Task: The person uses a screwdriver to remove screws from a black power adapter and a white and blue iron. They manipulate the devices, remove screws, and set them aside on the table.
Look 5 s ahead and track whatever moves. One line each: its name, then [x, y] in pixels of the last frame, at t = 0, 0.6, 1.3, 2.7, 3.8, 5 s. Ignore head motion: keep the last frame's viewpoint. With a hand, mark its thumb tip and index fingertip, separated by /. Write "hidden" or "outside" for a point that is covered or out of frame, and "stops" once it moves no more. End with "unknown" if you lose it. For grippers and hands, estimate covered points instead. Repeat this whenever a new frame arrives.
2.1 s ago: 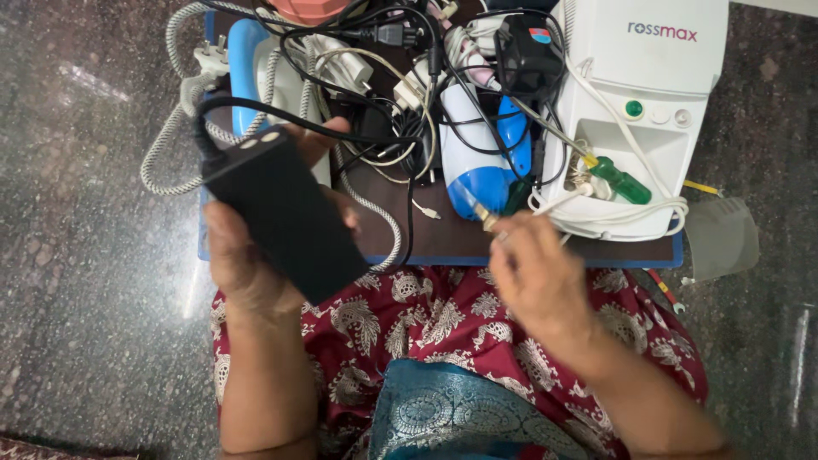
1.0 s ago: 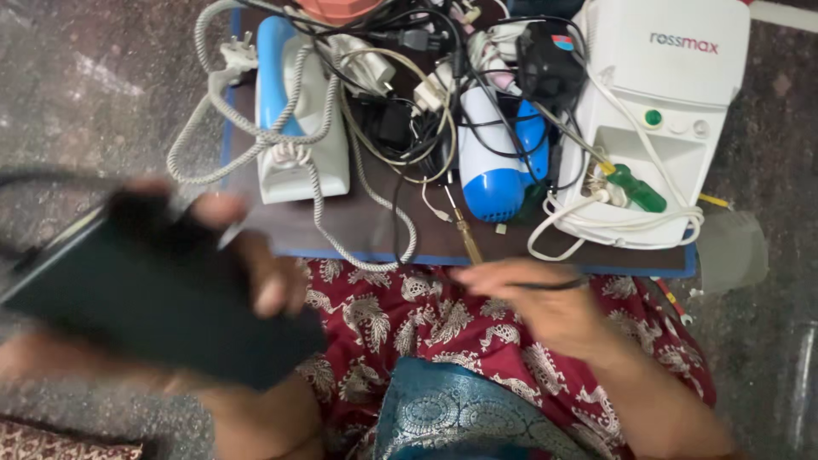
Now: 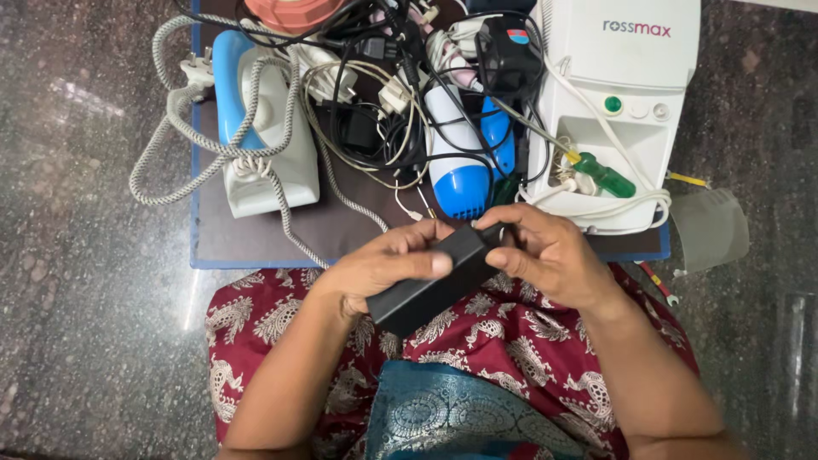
black power adapter with cord: [432, 280] [440, 202] [468, 282] [299, 133] [459, 275] [439, 245]
thin beige cable with white charger: [360, 115] [360, 115] [360, 115] [360, 115] [360, 115] [397, 317]
left hand: [445, 262]/[463, 249] [394, 214]/[413, 184] [425, 297]/[443, 235] [304, 189]/[248, 160] [413, 294]/[421, 230] [389, 259]/[388, 204]
right hand: [492, 258]/[482, 225] [492, 215]/[483, 193] [501, 230]/[487, 218] [409, 295]/[410, 284] [460, 265]/[445, 238] [449, 242]/[426, 223]

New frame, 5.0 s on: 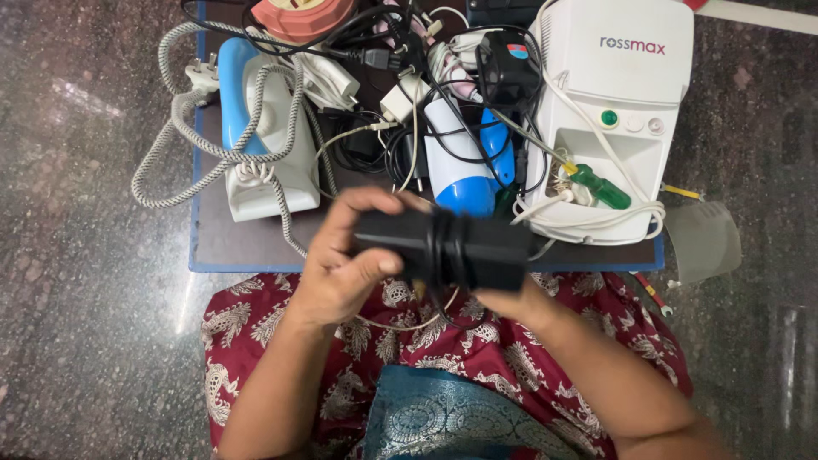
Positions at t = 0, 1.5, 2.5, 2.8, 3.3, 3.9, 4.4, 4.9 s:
black power adapter with cord: [441, 250] [433, 229] [419, 183] [484, 274] [489, 293] [399, 179] [446, 218] [491, 286]
thin beige cable with white charger: [403, 319] [452, 212] [589, 97] [627, 98] stops
left hand: [393, 263]/[393, 208] [387, 212]/[399, 174] [362, 170]/[385, 164] [435, 234]/[452, 228] [439, 259]/[451, 237] [393, 186]/[373, 157] [441, 253]/[431, 199] [471, 294]/[482, 251]
right hand: [450, 248]/[428, 229] [545, 235]/[494, 194] [623, 164]/[688, 101] [470, 241]/[461, 170] [506, 193]/[488, 183] [474, 300]/[458, 276] [536, 245]/[544, 220] [522, 239]/[535, 221]

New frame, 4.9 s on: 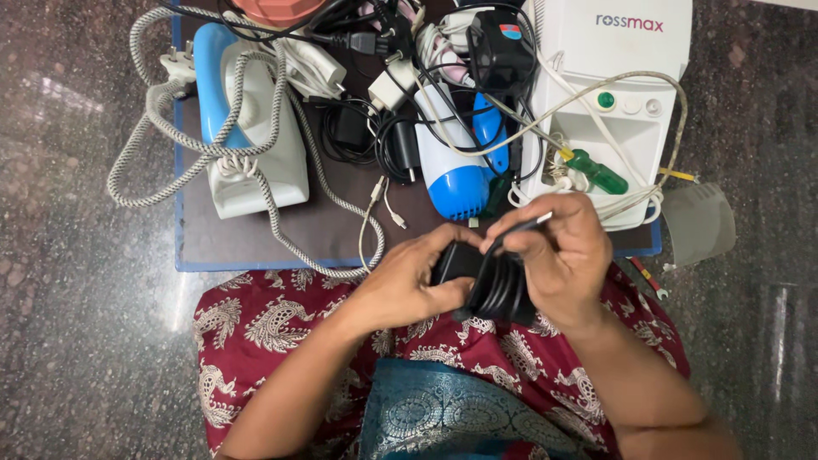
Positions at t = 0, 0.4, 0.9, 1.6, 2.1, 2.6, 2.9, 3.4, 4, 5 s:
black power adapter with cord: [486, 281] [473, 284] [467, 221] [435, 195] [375, 203] [335, 206] [359, 183] [338, 158] [356, 170] [487, 212]
amber-handled screwdriver: hidden hidden hidden hidden hidden hidden hidden hidden [564, 279] [722, 160]
left hand: [466, 289]/[475, 245] [432, 263]/[454, 242] [401, 210]/[422, 170] [389, 186]/[423, 173] [336, 232]/[366, 170] [309, 201]/[356, 168] [333, 183]/[351, 151] [316, 160]/[342, 132] [329, 167]/[358, 146] [505, 258]/[442, 176]
right hand: [515, 232]/[528, 213] [497, 207]/[493, 213] [480, 202]/[478, 192] [477, 188]/[487, 181] [422, 192]/[427, 181] [464, 277]/[456, 262] [431, 210]/[428, 204] [430, 235]/[433, 237] [543, 293]/[519, 259] [699, 196]/[687, 168]

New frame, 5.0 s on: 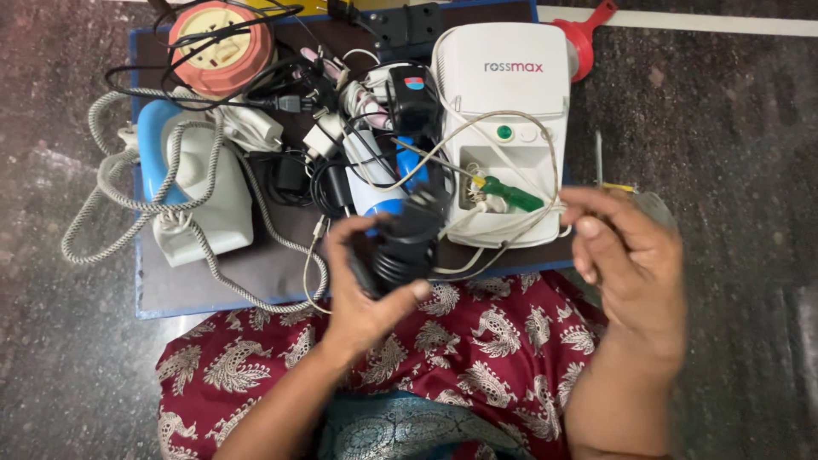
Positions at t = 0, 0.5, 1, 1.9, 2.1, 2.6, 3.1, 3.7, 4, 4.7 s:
black power adapter with cord: [399, 249] [301, 289] [367, 282] [296, 275] [323, 286] [323, 243] [276, 279] stops
amber-handled screwdriver: [601, 189] [614, 181] [544, 212] [443, 257] [437, 265] [392, 241] [346, 217] [357, 217] [380, 231] [438, 266]
white and blue iron: [192, 183] [192, 183] [192, 183] [192, 183] [192, 183] [192, 183] [192, 183] [149, 215] [130, 213] [194, 205]
left hand: [426, 288]/[369, 219] [333, 307]/[280, 261] [412, 317]/[359, 268] [353, 274]/[295, 228] [375, 298]/[333, 247] [332, 254]/[332, 221] [254, 202]/[141, 177] [118, 259]/[64, 230] [68, 299]/[58, 236] [131, 284]/[166, 237]
right hand: [589, 221]/[576, 197] [589, 210]/[584, 184] [399, 317]/[394, 266] [422, 274]/[411, 246] [423, 285]/[415, 261] [356, 273]/[367, 211] [342, 242]/[334, 213] [361, 233]/[362, 208] [380, 248]/[381, 206] [424, 265]/[427, 249]

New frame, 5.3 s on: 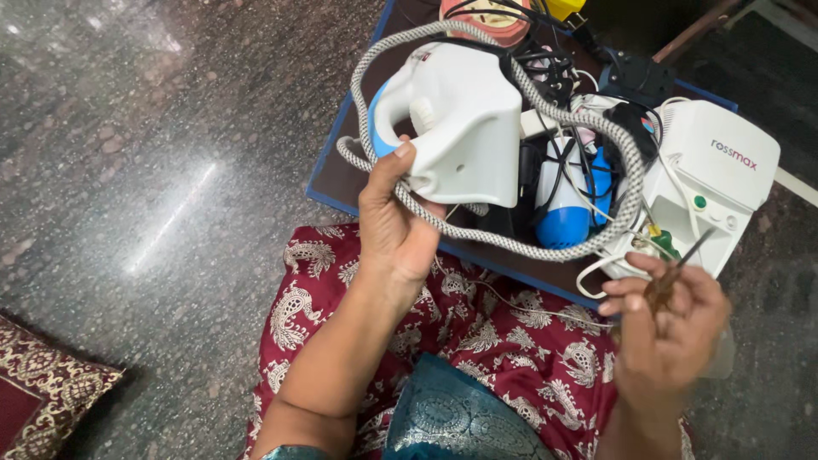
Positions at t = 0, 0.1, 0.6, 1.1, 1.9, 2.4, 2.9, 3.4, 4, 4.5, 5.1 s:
amber-handled screwdriver: [670, 276] [621, 312] [690, 234] [590, 232] [578, 222] [562, 240] [561, 238] [555, 249] [567, 236] [565, 226] [569, 221]
white and blue iron: [450, 125] [454, 128] [474, 147] [561, 117] [558, 102] [547, 103] [554, 96] [551, 103] [551, 105] [545, 89] [553, 96]
left hand: [407, 148]/[415, 133] [415, 149]/[421, 131] [437, 157]/[441, 155] [488, 156]/[481, 144] [477, 110]/[470, 135] [476, 123]/[462, 146] [485, 128]/[471, 149] [481, 132]/[471, 151] [484, 134]/[470, 155] [483, 133]/[474, 151] [491, 132]/[478, 151]
right hand: [635, 284]/[664, 254] [599, 308]/[619, 276] [660, 258]/[700, 221] [578, 230]/[583, 222] [583, 254]/[602, 230] [569, 261]/[572, 233] [551, 255]/[577, 232] [549, 255]/[568, 241] [566, 243]/[583, 231] [561, 237]/[578, 228] [566, 237]/[581, 221]

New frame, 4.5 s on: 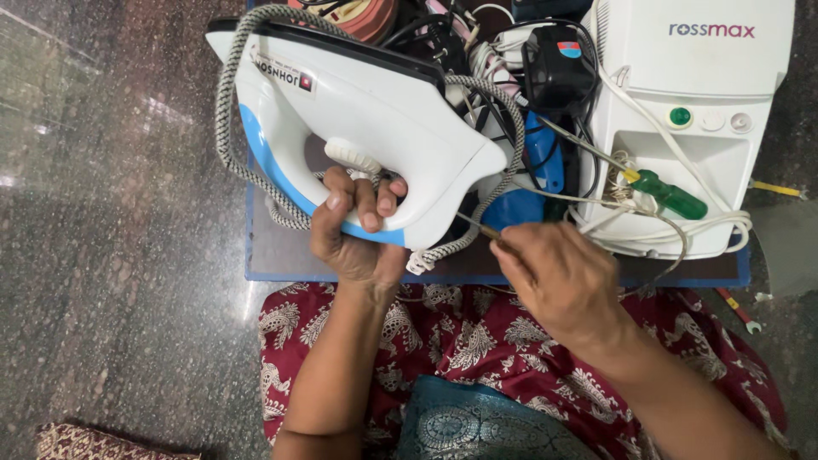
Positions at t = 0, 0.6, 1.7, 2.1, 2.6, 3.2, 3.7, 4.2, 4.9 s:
amber-handled screwdriver: [496, 236] [500, 227] [613, 196] [565, 199] [502, 202] [424, 206] [440, 213] [441, 188] [481, 311]
white and blue iron: [358, 130] [373, 132] [375, 143] [393, 180] [366, 214] [350, 200] [351, 205] [340, 206] [399, 216]
left hand: [336, 194]/[343, 210] [343, 189]/[350, 206] [329, 183]/[336, 201] [315, 214]/[333, 239] [281, 210]/[307, 214] [287, 192]/[322, 182] [347, 259]/[307, 190] [305, 212]/[283, 206] [355, 193]/[344, 173]
right hand: [494, 252]/[514, 232] [503, 247]/[512, 223] [580, 217]/[585, 197] [481, 272]/[509, 190] [431, 280]/[456, 177] [396, 254]/[395, 198] [391, 260]/[400, 211] [427, 235]/[439, 156] [500, 330]/[507, 297]

